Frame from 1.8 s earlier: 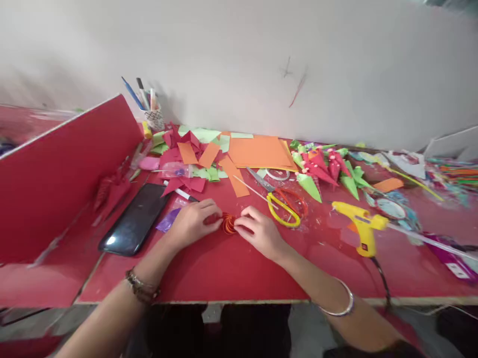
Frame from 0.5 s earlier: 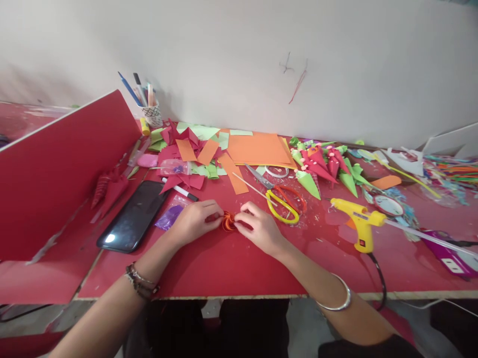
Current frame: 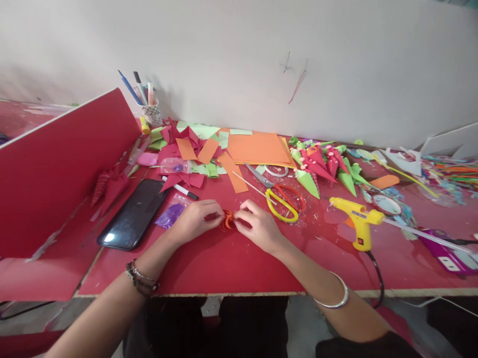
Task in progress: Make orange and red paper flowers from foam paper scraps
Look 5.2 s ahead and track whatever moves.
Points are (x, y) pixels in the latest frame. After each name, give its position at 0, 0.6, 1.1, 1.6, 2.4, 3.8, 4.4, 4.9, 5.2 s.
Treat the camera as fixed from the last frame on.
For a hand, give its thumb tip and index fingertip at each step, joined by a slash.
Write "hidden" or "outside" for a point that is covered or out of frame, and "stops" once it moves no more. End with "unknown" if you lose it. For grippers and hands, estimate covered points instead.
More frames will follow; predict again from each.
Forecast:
orange paper flower: (228, 220) (228, 221) (229, 222) (228, 225) (230, 226) (231, 231) (233, 227) (235, 218) (235, 221)
left hand: (222, 216)/(221, 221) (220, 218)/(219, 221) (221, 219)/(219, 221) (222, 221)/(218, 224) (223, 221)/(219, 225) (225, 227)/(220, 229) (226, 227)/(221, 227) (225, 219)/(224, 215) (224, 218)/(227, 215)
right hand: (237, 220)/(234, 221) (236, 223)/(234, 217) (237, 221)/(235, 218) (237, 221)/(234, 221) (237, 222)/(234, 222) (239, 226)/(236, 220) (237, 229)/(238, 226) (246, 224)/(247, 219) (243, 228)/(243, 219)

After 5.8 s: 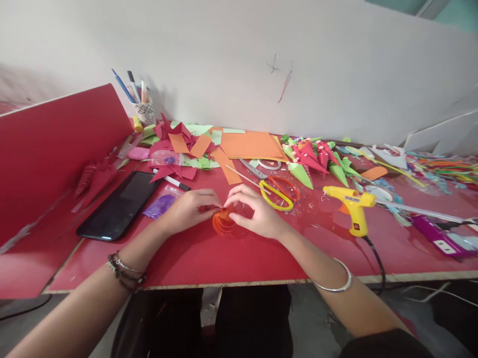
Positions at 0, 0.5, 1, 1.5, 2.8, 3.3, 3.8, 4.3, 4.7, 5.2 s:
orange paper flower: (223, 221) (219, 220) (228, 200) (228, 200) (228, 198) (226, 204) (227, 210) (229, 210) (225, 207) (238, 181)
left hand: (218, 209)/(222, 212) (215, 205)/(220, 202) (216, 204)/(220, 198) (219, 206)/(222, 199) (217, 202)/(221, 186) (224, 214)/(231, 188) (222, 218)/(229, 191) (221, 217)/(229, 191) (225, 217)/(231, 187) (234, 206)/(229, 160)
right hand: (233, 216)/(226, 209) (230, 219)/(229, 219) (236, 208)/(237, 211) (239, 207)/(236, 214) (238, 202)/(234, 203) (238, 203)/(235, 203) (236, 206)/(234, 207) (242, 203)/(239, 197) (235, 215)/(235, 210) (248, 191)/(245, 192)

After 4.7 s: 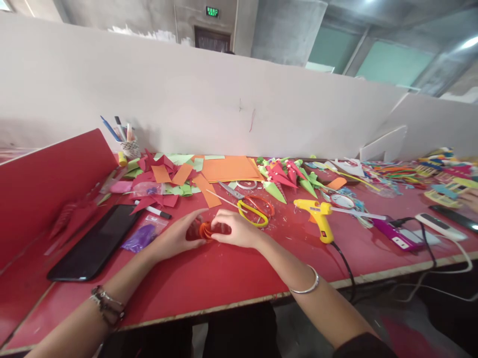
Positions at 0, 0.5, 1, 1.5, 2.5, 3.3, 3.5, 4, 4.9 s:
orange paper flower: (205, 231) (214, 205) (210, 213) (209, 215) (208, 220) (209, 217) stops
left hand: (206, 240)/(211, 211) (213, 228)/(205, 187) (214, 230)/(210, 196) (213, 227)/(213, 199) (211, 228)/(212, 201) stops
right hand: (214, 237)/(214, 232) (224, 213)/(221, 214) (219, 221)/(217, 221) (220, 220)/(218, 220) (219, 221)/(216, 223) (220, 221)/(216, 221) (220, 221)/(217, 222) (213, 230)/(213, 205) (218, 223)/(211, 206)

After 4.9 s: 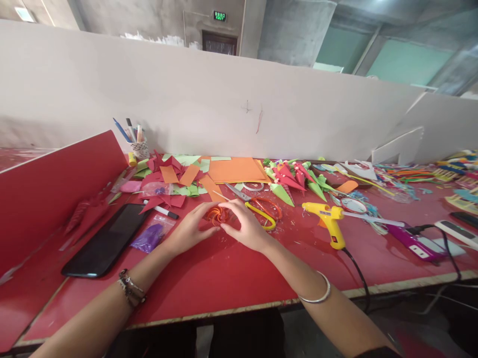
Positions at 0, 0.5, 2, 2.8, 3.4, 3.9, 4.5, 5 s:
orange paper flower: (217, 216) (216, 216) (218, 218) (217, 229) (215, 223) (218, 212) (218, 216) (217, 216)
left hand: (218, 226)/(221, 206) (219, 227)/(220, 208) (219, 227)/(222, 208) (218, 223)/(224, 216) (211, 213)/(217, 211) (213, 216)/(215, 206) (209, 217)/(210, 212) (207, 214)/(210, 214)
right hand: (225, 224)/(219, 207) (220, 229)/(217, 207) (220, 228)/(217, 211) (228, 220)/(218, 219) (228, 218)/(224, 219) (232, 215)/(229, 216) (229, 217)/(225, 219) (226, 219)/(223, 219)

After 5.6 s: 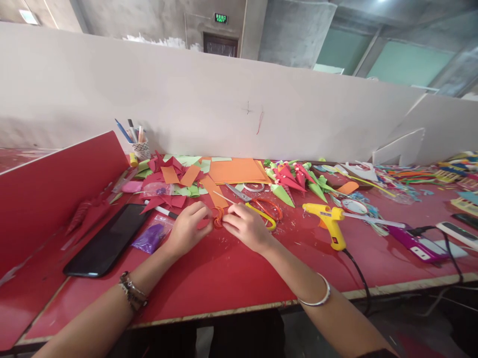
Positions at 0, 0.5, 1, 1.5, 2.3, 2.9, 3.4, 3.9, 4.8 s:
orange paper flower: (219, 220) (218, 220) (219, 219) (219, 218) (220, 219) (220, 220) (221, 220) (222, 220) (223, 230)
left hand: (209, 219)/(210, 222) (213, 219)/(217, 218) (213, 220)/(216, 222) (212, 218)/(214, 216) (214, 219)/(214, 218) (214, 221)/(216, 219) (215, 222)/(218, 221) (215, 222)/(219, 219) (160, 188)/(163, 180)
right hand: (225, 221)/(224, 226) (225, 222)/(223, 224) (227, 221)/(226, 226) (227, 220)/(223, 223) (225, 221)/(226, 225) (223, 223)/(227, 228) (223, 223)/(230, 230) (225, 223)/(230, 229) (230, 217)/(234, 224)

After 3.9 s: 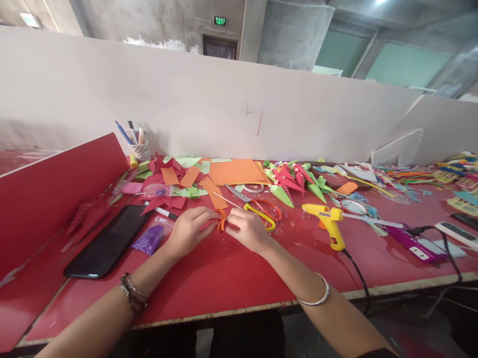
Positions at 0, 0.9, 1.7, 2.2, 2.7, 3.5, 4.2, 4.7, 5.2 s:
red paper cone: (153, 204) hidden (178, 198) (205, 192) (217, 208) (223, 218) (225, 214) (210, 204) (213, 206)
yellow hot glue gun: (328, 219) (328, 219) (328, 219) (328, 219) (328, 219) (328, 219) (328, 219) (328, 219) (321, 211)
left hand: (215, 223)/(218, 220) (160, 189)/(163, 181) (174, 207)/(180, 202) (203, 196)/(207, 191) (222, 212)/(220, 209) (229, 235)/(222, 228) (225, 230)/(220, 236) (223, 216)/(214, 228) (212, 207)/(208, 211)
right hand: (225, 223)/(230, 230) (230, 218)/(233, 225) (233, 215)/(236, 222) (233, 214)/(229, 200) (227, 222)/(219, 208) (224, 225)/(222, 223) (226, 225)/(228, 228) (290, 235)/(290, 232) (323, 221)/(326, 218)

